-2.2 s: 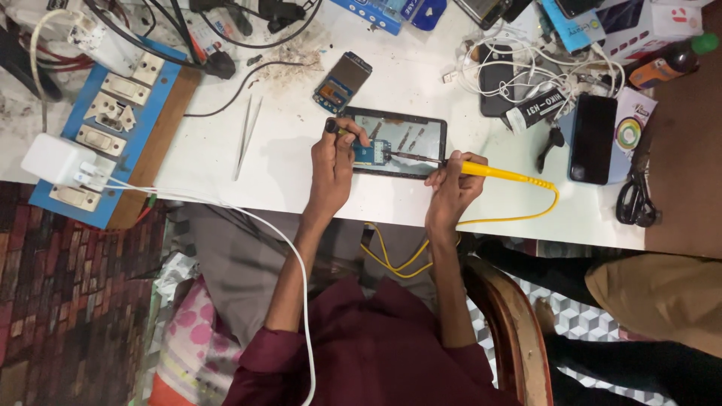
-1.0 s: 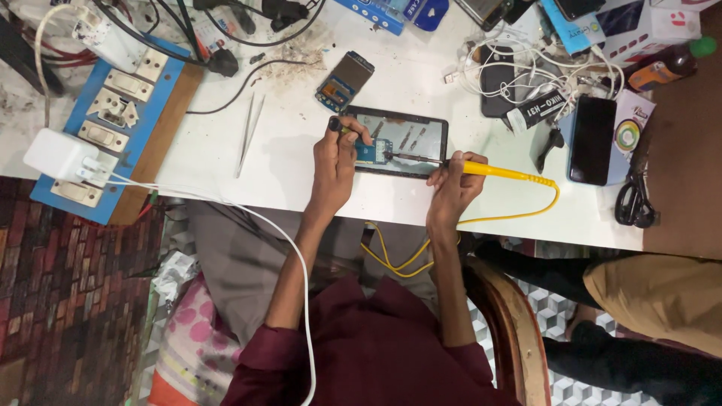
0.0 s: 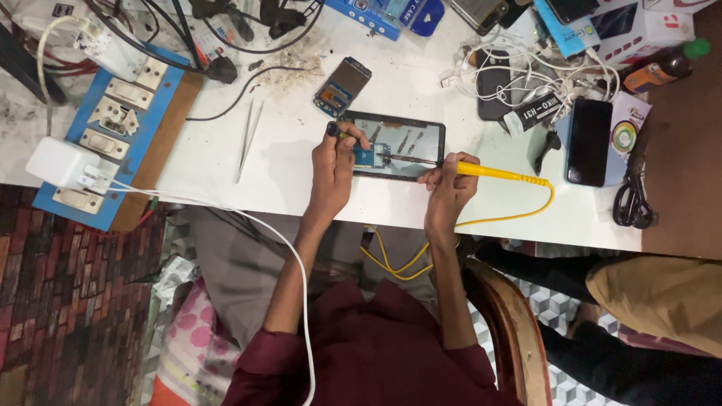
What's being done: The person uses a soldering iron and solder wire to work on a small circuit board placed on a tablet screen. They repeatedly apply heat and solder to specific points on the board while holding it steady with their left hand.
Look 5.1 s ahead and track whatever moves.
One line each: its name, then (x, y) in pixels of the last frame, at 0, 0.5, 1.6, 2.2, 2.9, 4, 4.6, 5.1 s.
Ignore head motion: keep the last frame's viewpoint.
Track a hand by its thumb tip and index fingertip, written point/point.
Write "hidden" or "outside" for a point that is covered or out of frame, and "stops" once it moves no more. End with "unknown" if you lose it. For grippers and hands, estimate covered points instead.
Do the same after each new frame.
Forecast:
yellow soldering iron: (468, 168) (469, 170) (480, 171) (485, 170) (490, 177) (476, 171) (471, 166) (483, 169)
small blue circuit board: (369, 156) (370, 156) (367, 155) (381, 154) (385, 150) (380, 156) (393, 149) (394, 143)
black and green screwdriver: (341, 134) (341, 133) (324, 135) (374, 151) (370, 127) (331, 115) (352, 119) (345, 119)
left hand: (349, 134)/(359, 136) (348, 135)/(360, 137) (334, 137)/(348, 136) (374, 158)/(372, 137) (382, 130)/(364, 126) (341, 112)/(353, 117) (360, 116)/(371, 119) (355, 115)/(368, 119)
right hand: (453, 157)/(450, 159) (453, 157)/(449, 159) (468, 157)/(461, 158) (477, 158)/(467, 158) (489, 164)/(473, 166) (459, 155)/(459, 158) (452, 152)/(456, 154) (468, 151)/(467, 158)

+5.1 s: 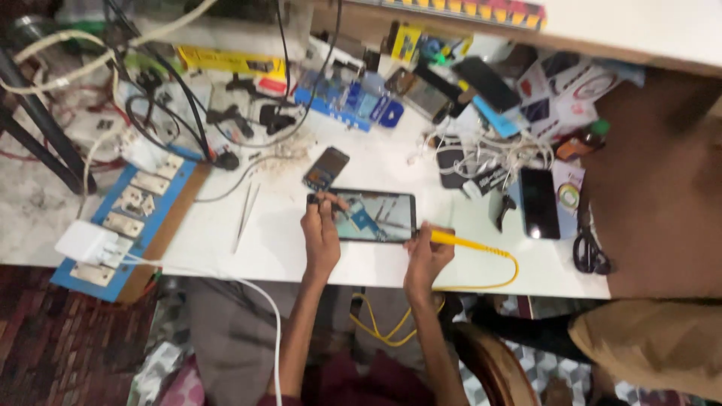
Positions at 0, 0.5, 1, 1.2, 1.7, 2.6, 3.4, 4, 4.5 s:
yellow soldering iron: (441, 237) (442, 239) (445, 239) (446, 235) (444, 235) (445, 238) (435, 237) (433, 236) (437, 222)
small blue circuit board: (362, 219) (359, 216) (359, 216) (358, 214) (360, 220) (352, 227) (344, 229) stops
black and green screwdriver: (319, 202) (317, 199) (333, 214) (337, 212) (339, 225) (339, 214) (317, 198) (312, 204) (311, 204)
black tablet: (371, 215) (371, 215) (371, 215) (371, 215) (360, 220) stops
left hand: (327, 198)/(339, 201) (323, 199)/(335, 200) (343, 217)/(330, 217) (341, 218)/(332, 209) (341, 233)/(338, 219) (340, 223)/(336, 206) (314, 191)/(326, 196) (313, 197)/(324, 201) (312, 199)/(323, 203)
right hand: (426, 222)/(427, 228) (425, 227)/(425, 234) (429, 226)/(429, 231) (431, 222)/(429, 226) (429, 222)/(429, 228) (430, 223)/(431, 229) (420, 224)/(420, 231) (418, 222)/(417, 226) (423, 215)/(420, 210)

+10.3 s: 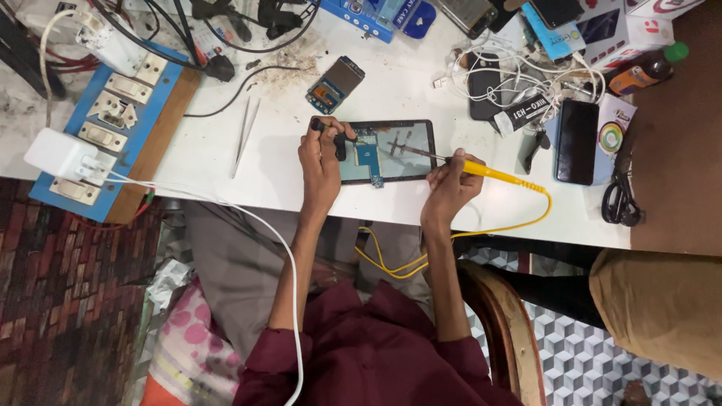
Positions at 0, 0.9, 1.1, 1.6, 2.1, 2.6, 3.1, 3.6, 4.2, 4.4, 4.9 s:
black and green screwdriver: (328, 130) (334, 122) (335, 119) (337, 118) (337, 117) (338, 119) (337, 118) (333, 117) stops
left hand: (329, 124)/(342, 130) (328, 111)/(344, 118) (332, 112)/(345, 116) (333, 111)/(344, 115) (333, 108)/(346, 115) (333, 107)/(345, 111) (332, 109)/(345, 114) (327, 108)/(342, 112) stops

